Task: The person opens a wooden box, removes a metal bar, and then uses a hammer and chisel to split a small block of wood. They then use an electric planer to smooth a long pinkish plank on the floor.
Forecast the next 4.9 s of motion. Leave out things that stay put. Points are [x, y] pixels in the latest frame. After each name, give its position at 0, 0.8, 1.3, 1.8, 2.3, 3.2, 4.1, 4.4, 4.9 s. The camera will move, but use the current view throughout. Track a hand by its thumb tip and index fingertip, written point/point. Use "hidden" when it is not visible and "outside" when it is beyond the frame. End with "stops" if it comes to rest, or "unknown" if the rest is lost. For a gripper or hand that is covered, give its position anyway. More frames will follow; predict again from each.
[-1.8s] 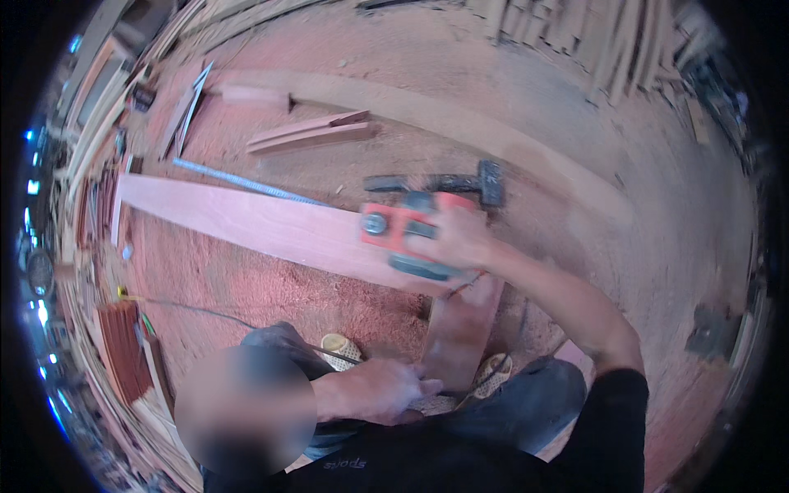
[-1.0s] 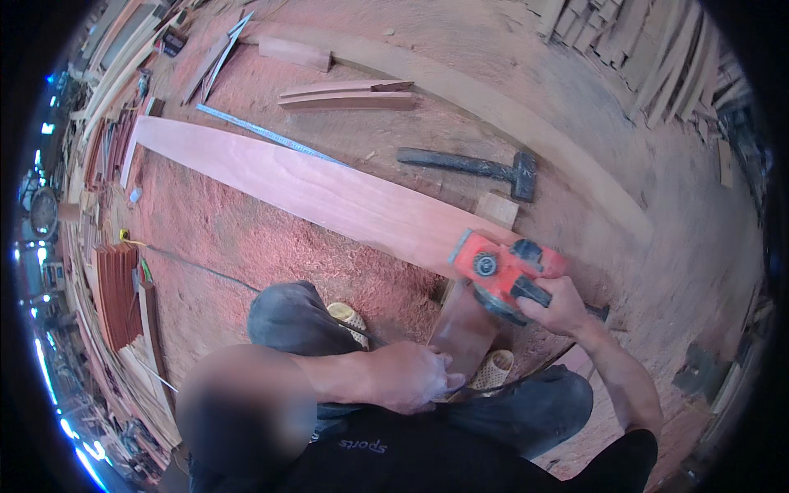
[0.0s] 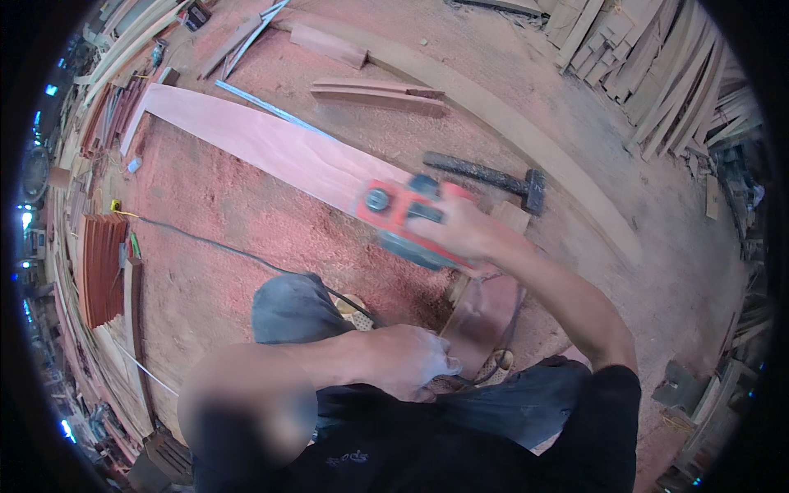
red electric planer: [413, 222] [451, 250] [336, 194] [415, 209] [532, 277] [377, 186] [396, 205] [538, 263] [447, 209]
black power cord: [351, 304] [404, 338] [385, 326] [358, 313] [387, 332] [393, 324] [359, 305] [472, 353] [375, 254]
left hand: [427, 398]/[452, 367] [434, 408]/[456, 390] [405, 411]/[440, 381] [412, 416]/[448, 387] [444, 411]/[472, 388] [412, 401]/[446, 376] [402, 388]/[446, 357] [439, 357]/[433, 345] [330, 276]/[338, 234]
right hand: [417, 233]/[426, 219] [461, 268]/[471, 270] [322, 194]/[346, 192] [415, 211]/[428, 197] [549, 296]/[549, 290] [384, 189]/[399, 196] [385, 206]/[398, 193] [551, 276]/[548, 272] [462, 216]/[472, 217]

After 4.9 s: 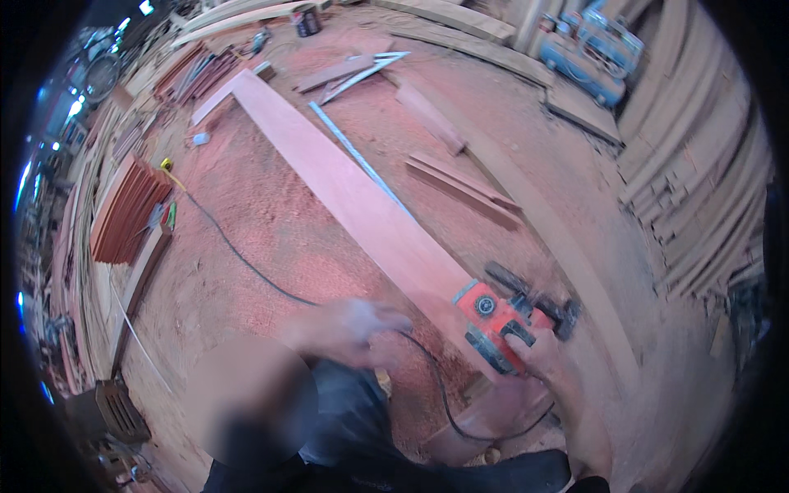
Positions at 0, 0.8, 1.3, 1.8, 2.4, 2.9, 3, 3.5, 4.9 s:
red electric planer: [497, 327] [376, 199] [323, 142] [283, 114] [262, 104] [536, 231] [614, 394] outside outside
black power cord: [413, 340] [314, 335] [314, 335] [314, 335] [314, 335] [314, 335] [314, 335] [314, 335] [320, 344]
left hand: [385, 361]/[402, 325] [285, 207]/[271, 202] [289, 210]/[274, 204] [293, 215]/[278, 209] [292, 214]/[277, 208] [281, 216]/[267, 207] [276, 211]/[265, 199] [417, 284]/[412, 246] [370, 422]/[400, 411]
right hand: [509, 338]/[514, 339] [383, 197]/[391, 208] [325, 136]/[333, 146] [282, 106]/[292, 114] [266, 88]/[271, 100] [573, 231]/[570, 238] [659, 422]/[647, 406] outside outside

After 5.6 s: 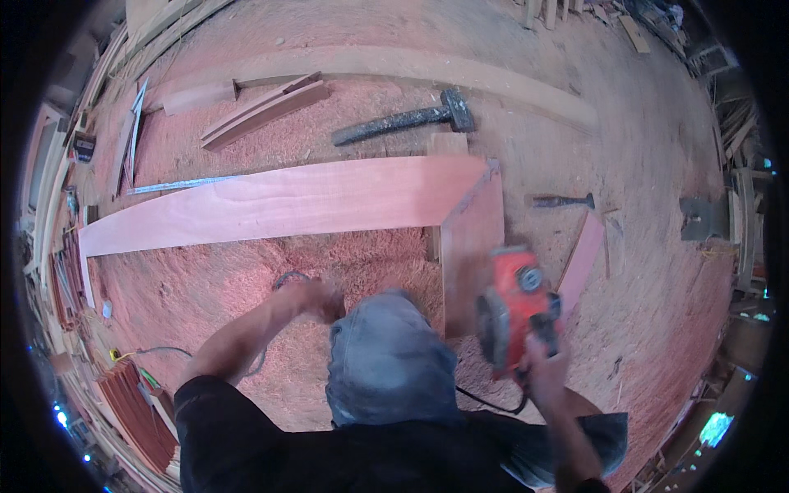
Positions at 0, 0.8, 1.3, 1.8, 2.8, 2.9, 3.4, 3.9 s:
red electric planer: [519, 314] [467, 295] [462, 211] [490, 215] [458, 219] [457, 196] [498, 282] [485, 259]
black power cord: [286, 279] [344, 283] stops
left hand: [336, 325]/[336, 317] [398, 142]/[372, 157] [394, 141]/[370, 160] stops
right hand: [526, 342]/[531, 337] [464, 326]/[470, 325] [465, 226]/[470, 229] [495, 222]/[498, 225] [455, 242]/[461, 243] [455, 207]/[461, 211] [494, 310]/[498, 308] [484, 286]/[489, 294]

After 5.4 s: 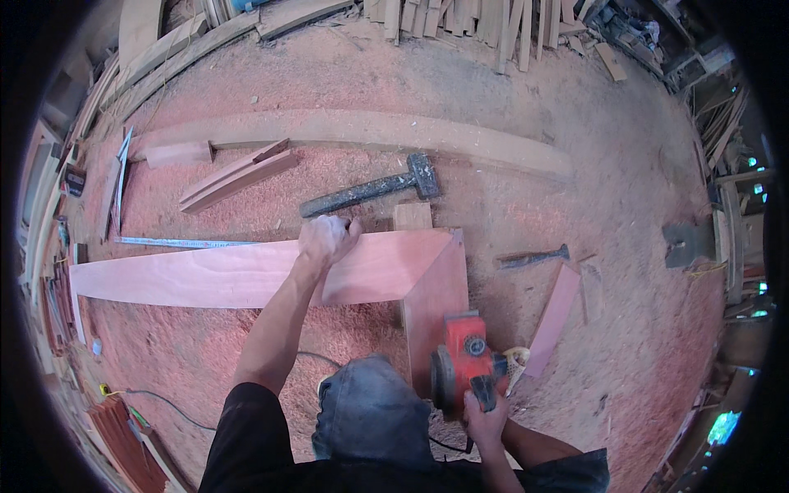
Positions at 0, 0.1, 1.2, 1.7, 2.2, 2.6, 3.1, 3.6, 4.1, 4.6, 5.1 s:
red electric planer: [469, 367] [468, 357] [487, 248] [528, 281] [532, 221] [485, 246] [451, 242] [336, 267] [382, 242] [480, 245] [384, 261]
black power cord: [319, 356] [319, 356] [319, 356] [319, 356] [307, 363] [376, 379] [375, 377] [381, 386] [380, 394] [366, 379] [368, 360]
left hand: [355, 221]/[345, 231] [355, 221]/[345, 231] [353, 219]/[345, 225] [442, 369]/[459, 352] [364, 400]/[372, 385] [369, 398]/[371, 382] [368, 398]/[368, 383] [361, 397]/[360, 383] [357, 402]/[356, 387] [360, 410]/[357, 396] [333, 382]/[329, 370]
right hand: [466, 392]/[468, 392] [466, 384]/[468, 384] [511, 241]/[507, 253] [576, 267]/[559, 272] [553, 203]/[551, 215] [515, 257]/[511, 244] [482, 258]/[478, 246] [352, 284]/[346, 261] [400, 251]/[401, 215] [510, 257]/[504, 243] [413, 273]/[412, 255]

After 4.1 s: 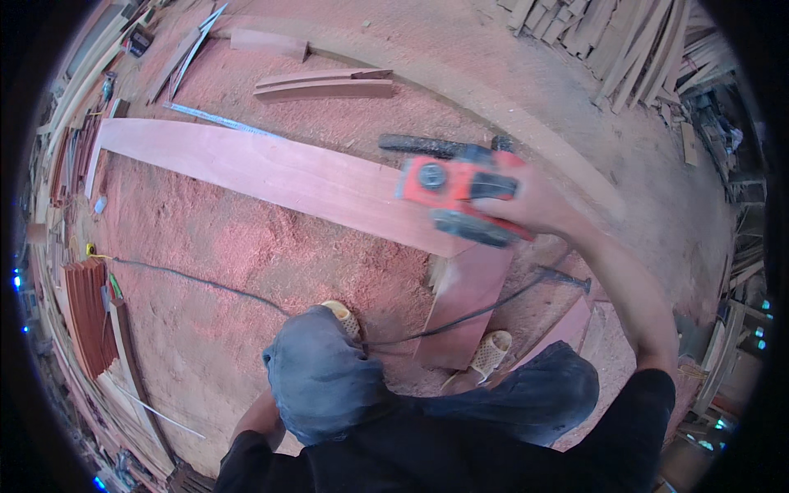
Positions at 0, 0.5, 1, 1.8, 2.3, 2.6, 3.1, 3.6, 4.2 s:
red electric planer: [462, 197] [532, 242] [447, 217] [280, 177] [208, 163] [173, 158] [152, 145] [182, 126] [505, 239]
black power cord: [376, 344] [367, 324] [379, 307] [292, 343] stops
left hand: [353, 343]/[356, 328] [352, 352]/[353, 338] [338, 316]/[338, 302] [208, 226]/[195, 223] [207, 227]/[195, 225] stops
right hand: [480, 212]/[485, 182] [553, 263]/[552, 250] [471, 239]/[474, 222] [289, 188]/[298, 181] [210, 167]/[221, 162] [171, 154]/[180, 148] [139, 141]/[155, 133] [183, 118]/[203, 112] [522, 261]/[526, 248]

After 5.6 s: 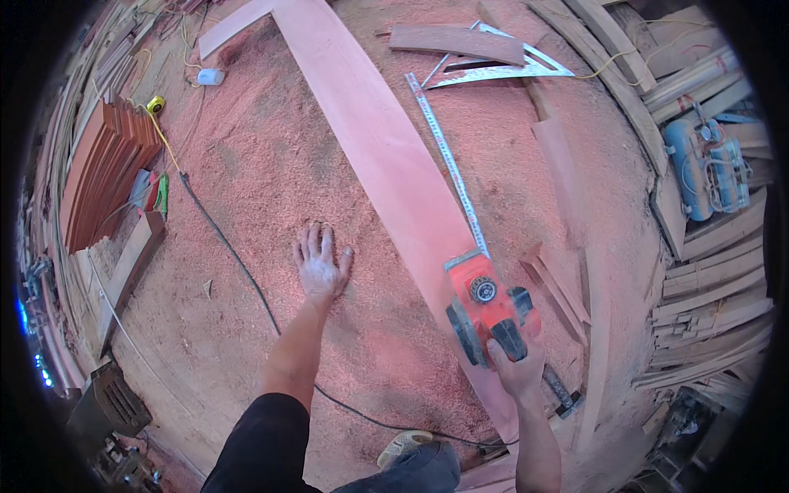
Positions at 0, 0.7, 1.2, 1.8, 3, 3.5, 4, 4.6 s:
red electric planer: [488, 314] [443, 214] [413, 163] [371, 102] [396, 92] [449, 269] [373, 110] [305, 11]
left hand: [348, 250]/[326, 228] [354, 259]/[333, 236] [355, 262]/[337, 242] [285, 135]/[271, 119] [285, 142]/[273, 124] [285, 131]/[272, 115] [287, 137]/[274, 121] [286, 145]/[274, 129]
right hand: [490, 347]/[496, 333] [450, 242]/[459, 231] [418, 189]/[427, 184] [371, 120]/[381, 122] [387, 117]/[410, 116] [451, 305]/[463, 295] [370, 128]/[387, 121] [297, 12]/[316, 13]

